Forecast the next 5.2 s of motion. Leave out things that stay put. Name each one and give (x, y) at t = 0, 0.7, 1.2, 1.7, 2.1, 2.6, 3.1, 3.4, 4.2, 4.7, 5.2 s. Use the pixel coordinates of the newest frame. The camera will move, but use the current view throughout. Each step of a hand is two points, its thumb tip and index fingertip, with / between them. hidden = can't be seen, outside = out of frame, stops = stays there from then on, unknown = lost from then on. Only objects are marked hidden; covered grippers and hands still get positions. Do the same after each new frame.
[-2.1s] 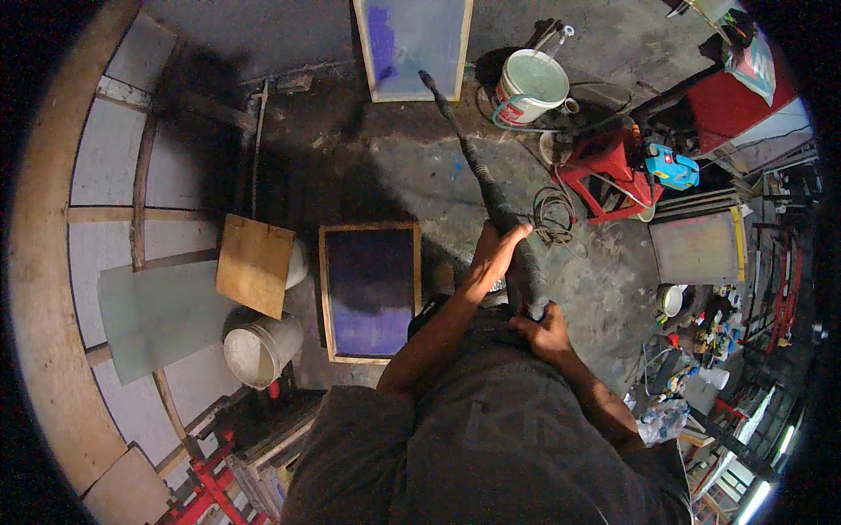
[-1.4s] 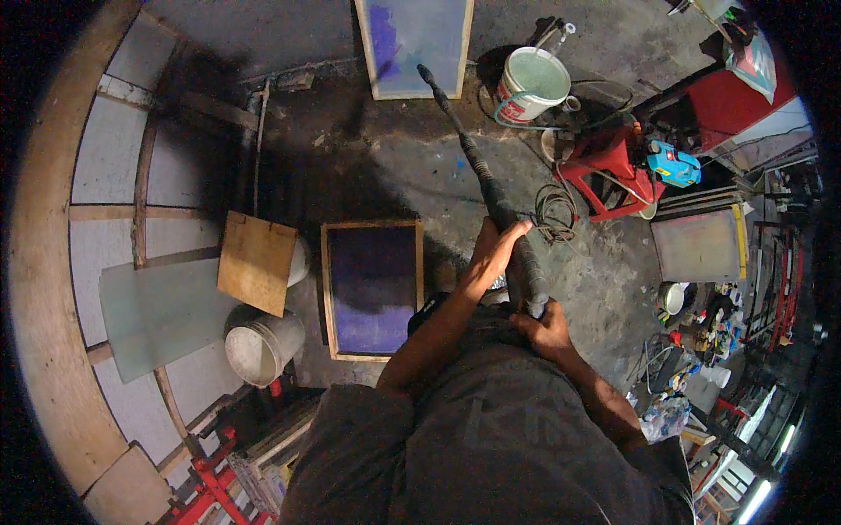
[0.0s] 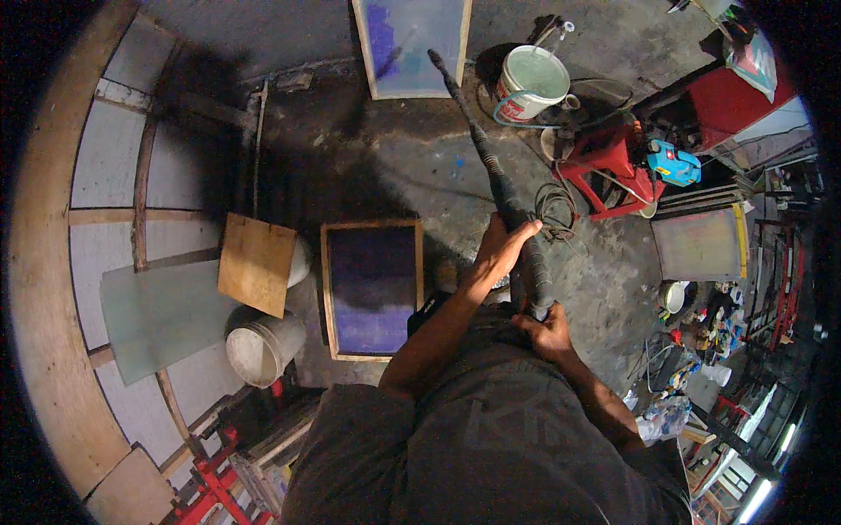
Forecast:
black pressure washer gun: (501, 188) (492, 195) (483, 199) (480, 201) (484, 198) (485, 205) (494, 200) (497, 202) (500, 204) (481, 200) (487, 196)
left hand: (536, 224)/(517, 220) (527, 224)/(515, 227) (519, 225)/(512, 229) (514, 227)/(508, 234) (516, 226)/(510, 233) (517, 227)/(511, 235) (523, 228)/(516, 234) (525, 229)/(517, 236) (527, 227)/(522, 237) (515, 222)/(511, 232) (519, 221)/(514, 231)

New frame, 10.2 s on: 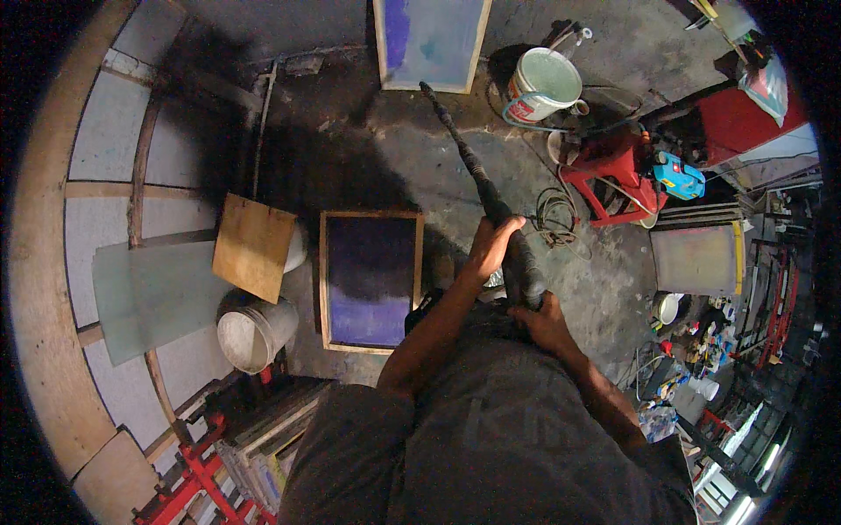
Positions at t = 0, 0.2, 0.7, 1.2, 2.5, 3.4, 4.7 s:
left hand: (519, 218)/(514, 227) (522, 215)/(517, 224) (521, 220)/(517, 228) (523, 217)/(520, 223) (523, 216)/(517, 221) (527, 215)/(519, 221) (537, 228)/(525, 226)

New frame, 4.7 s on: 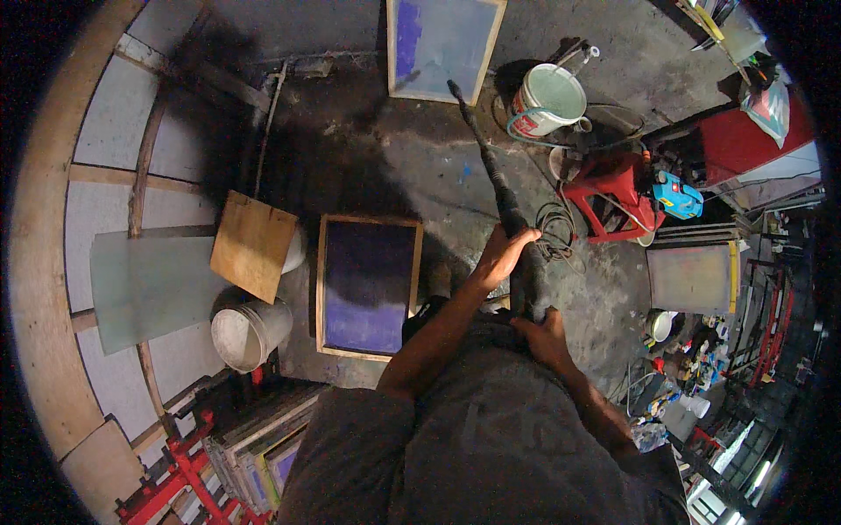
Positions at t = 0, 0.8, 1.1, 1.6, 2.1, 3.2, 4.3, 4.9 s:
black pressure washer gun: (506, 199) (498, 185) (499, 185) (501, 177) (500, 181) (505, 174) stops
left hand: (538, 232)/(526, 230) (529, 220)/(520, 218) (533, 221)/(524, 218) (532, 219)/(520, 212) (533, 220)/(520, 216) (537, 217)/(522, 207) stops

